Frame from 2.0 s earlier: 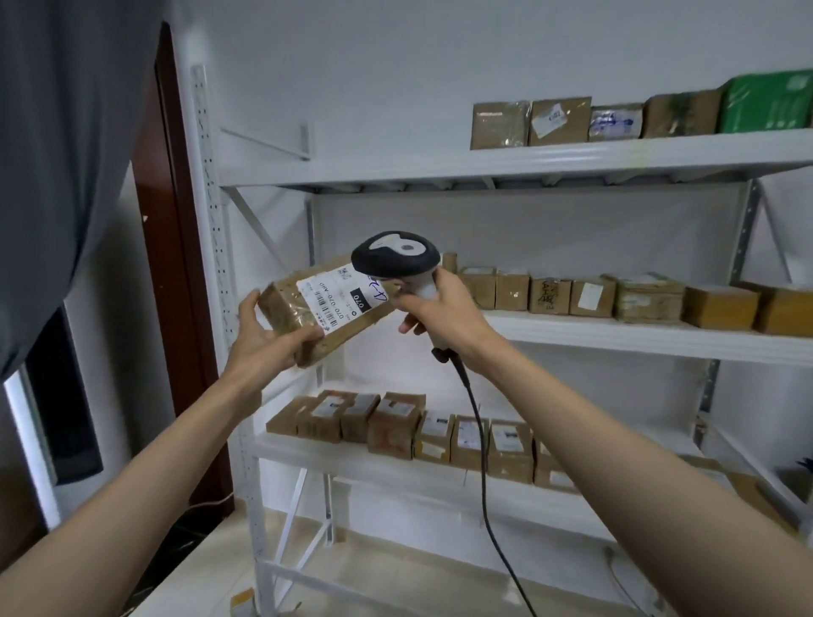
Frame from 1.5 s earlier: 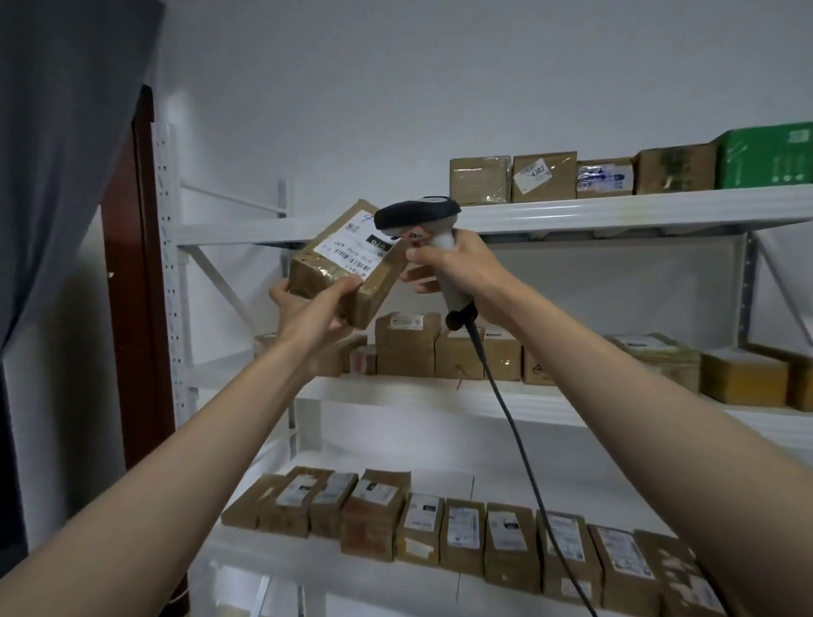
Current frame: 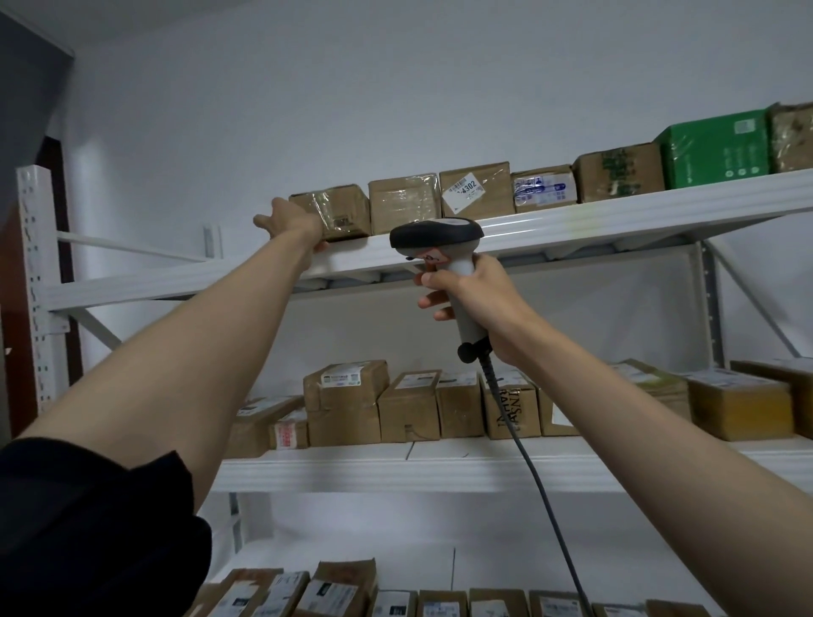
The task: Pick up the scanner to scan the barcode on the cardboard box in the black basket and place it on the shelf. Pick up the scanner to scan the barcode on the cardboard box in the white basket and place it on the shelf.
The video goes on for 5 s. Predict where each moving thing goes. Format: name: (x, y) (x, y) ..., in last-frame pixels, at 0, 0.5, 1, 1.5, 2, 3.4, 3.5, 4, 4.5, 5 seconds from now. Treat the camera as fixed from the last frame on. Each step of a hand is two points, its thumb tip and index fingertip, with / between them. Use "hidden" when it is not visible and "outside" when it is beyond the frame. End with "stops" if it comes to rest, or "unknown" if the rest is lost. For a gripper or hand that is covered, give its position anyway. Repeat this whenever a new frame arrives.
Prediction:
handheld barcode scanner: (450, 263) (447, 278) (419, 337) (493, 548) outside hidden hidden hidden hidden hidden
left hand: (310, 225)/(293, 211) (340, 260)/(336, 258) (346, 339)/(343, 309) (410, 575)/(418, 535) outside unknown
right hand: (427, 278)/(426, 267) (424, 293)/(425, 284) (396, 358)/(400, 346) (466, 558)/(466, 548) outside unknown

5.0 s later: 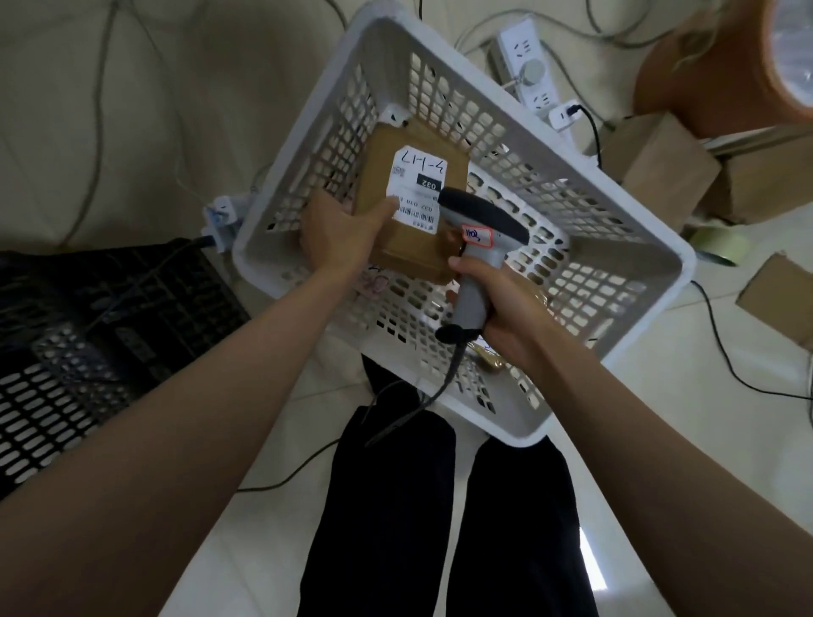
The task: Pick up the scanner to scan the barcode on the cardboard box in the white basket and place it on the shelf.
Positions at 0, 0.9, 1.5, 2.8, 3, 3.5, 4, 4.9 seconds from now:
handheld barcode scanner: (480, 252) (801, 529) hidden hidden hidden hidden hidden hidden
flat cardboard box marked 3-1-17: (409, 200) (489, 501) hidden hidden hidden hidden hidden hidden
left hand: (396, 195)/(350, 204) (408, 456)/(377, 418) unknown
right hand: (448, 263)/(450, 253) (700, 578)/(681, 515) unknown

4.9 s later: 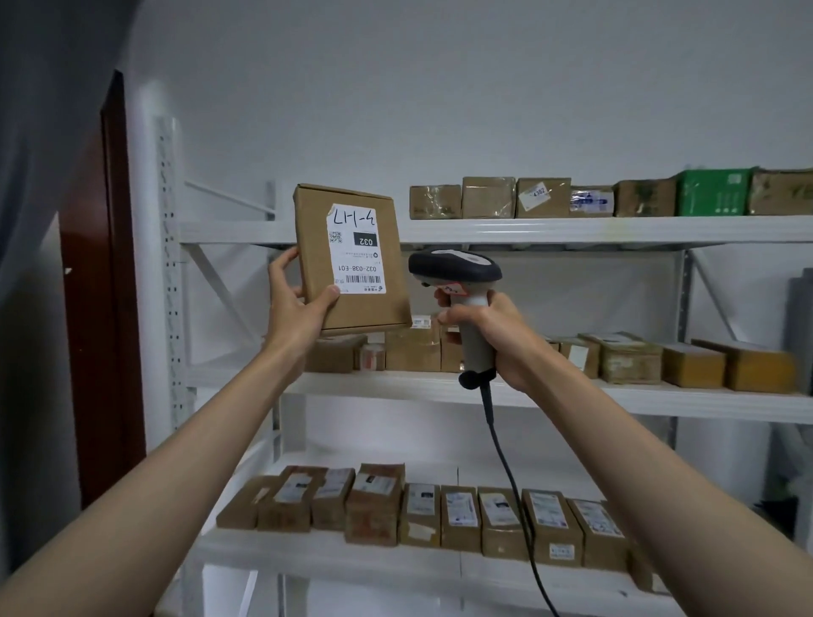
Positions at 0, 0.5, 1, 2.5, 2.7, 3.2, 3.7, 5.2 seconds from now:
handheld barcode scanner: (465, 299) (454, 278) (457, 278) (468, 283) (467, 287) (461, 312) (533, 417) hidden
flat cardboard box marked 3-1-17: (352, 260) (357, 227) (372, 204) (377, 212) (381, 213) (383, 218) hidden hidden
left hand: (337, 283)/(298, 249) (340, 247)/(313, 221) (353, 207)/(349, 200) (370, 213)/(351, 203) (370, 212)/(356, 204) (382, 256)/(378, 243) (464, 404)/(467, 395) unknown
right hand: (438, 316)/(442, 293) (434, 293)/(435, 278) (442, 290)/(441, 278) (453, 294)/(452, 283) (452, 298)/(451, 288) (444, 324)/(440, 316) (507, 420)/(507, 414) unknown

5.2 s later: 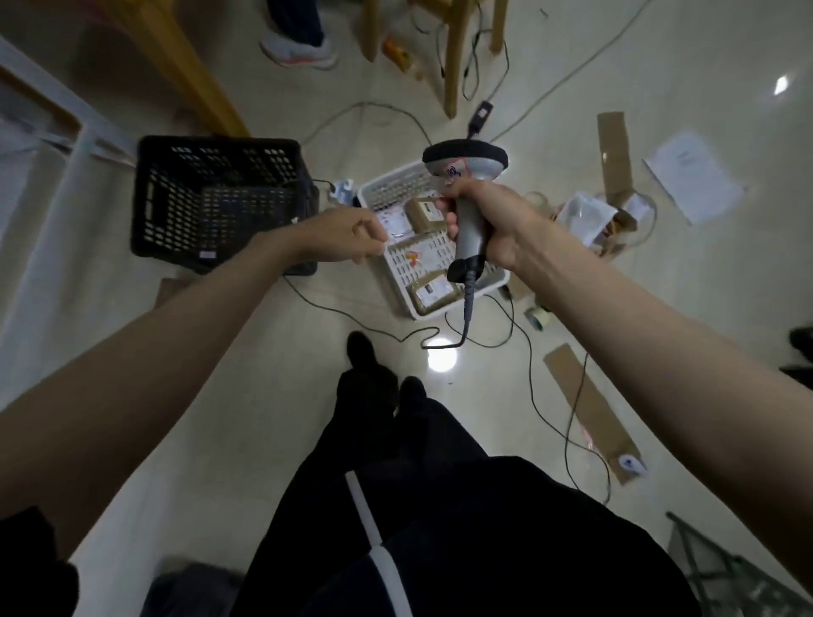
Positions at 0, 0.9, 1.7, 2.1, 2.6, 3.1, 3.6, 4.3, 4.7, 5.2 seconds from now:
handheld barcode scanner: (467, 191) (477, 231) (464, 269) (449, 265) (456, 266) (465, 247) (445, 192) (264, 72) outside hidden
small cardboard box labeled 15H: (433, 291) (433, 291) (434, 283) (431, 293) (434, 295) (438, 260) (402, 215) (165, 161) outside hidden
left hand: (382, 250)/(383, 246) (422, 250)/(423, 254) (437, 285)/(437, 287) (432, 294)/(428, 294) (439, 291)/(425, 297) (430, 259)/(419, 256) (379, 219)/(367, 212) (135, 198)/(83, 207) outside unknown
right hand: (445, 201)/(444, 196) (460, 239)/(464, 233) (457, 278)/(457, 274) (446, 274)/(441, 273) (450, 274)/(446, 271) (458, 259)/(452, 252) (432, 209)/(424, 194) (260, 119)/(231, 101) outside unknown

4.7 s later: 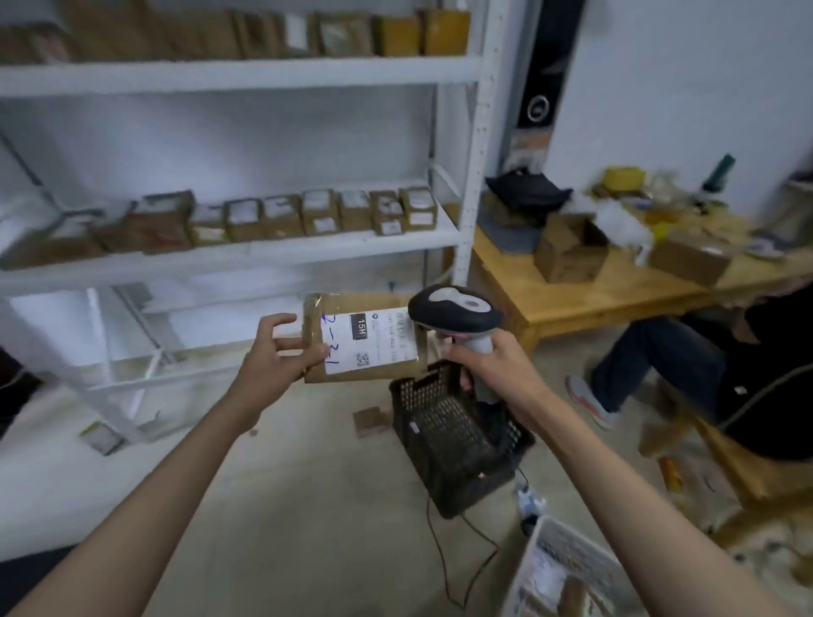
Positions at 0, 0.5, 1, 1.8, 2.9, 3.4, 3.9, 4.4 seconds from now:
handheld barcode scanner: (465, 331) (192, 263) (15, 212) outside outside outside outside outside
small cardboard box labeled 15H: (365, 337) (72, 250) outside outside outside outside outside outside
left hand: (329, 348)/(298, 318) (39, 263)/outside outside outside outside outside outside outside
right hand: (445, 348)/(448, 348) (212, 285)/(201, 252) (41, 229)/(29, 198) outside outside outside outside outside

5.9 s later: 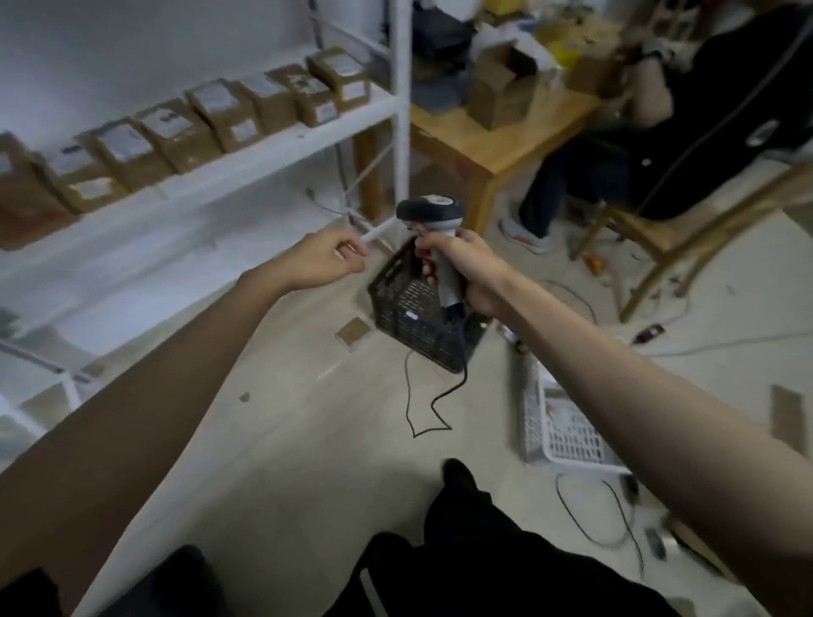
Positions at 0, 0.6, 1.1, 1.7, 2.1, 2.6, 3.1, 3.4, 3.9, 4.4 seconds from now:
handheld barcode scanner: (437, 237) (654, 375) (761, 386) (739, 355) (691, 363) (636, 390) (607, 410) (606, 417) (628, 403) (695, 378)
small cardboard box labeled 220: hidden hidden (583, 379) (583, 379) (583, 379) (583, 379) (583, 379) (584, 378) (590, 373) (653, 355)
left hand: (365, 263)/(368, 256) (576, 388)/(572, 384) (670, 391)/(664, 390) (647, 344)/(650, 347) (626, 345)/(628, 347) (593, 383)/(590, 385) (585, 381)/(568, 380) (585, 382)/(569, 378) (593, 380)/(574, 376) (665, 372)/(635, 368)
right hand: (416, 248)/(421, 245) (638, 379)/(634, 370) (744, 386)/(742, 380) (723, 349)/(721, 348) (677, 356)/(675, 359) (624, 382)/(623, 383) (599, 404)/(595, 403) (598, 411)/(592, 409) (613, 398)/(614, 398) (671, 370)/(672, 377)

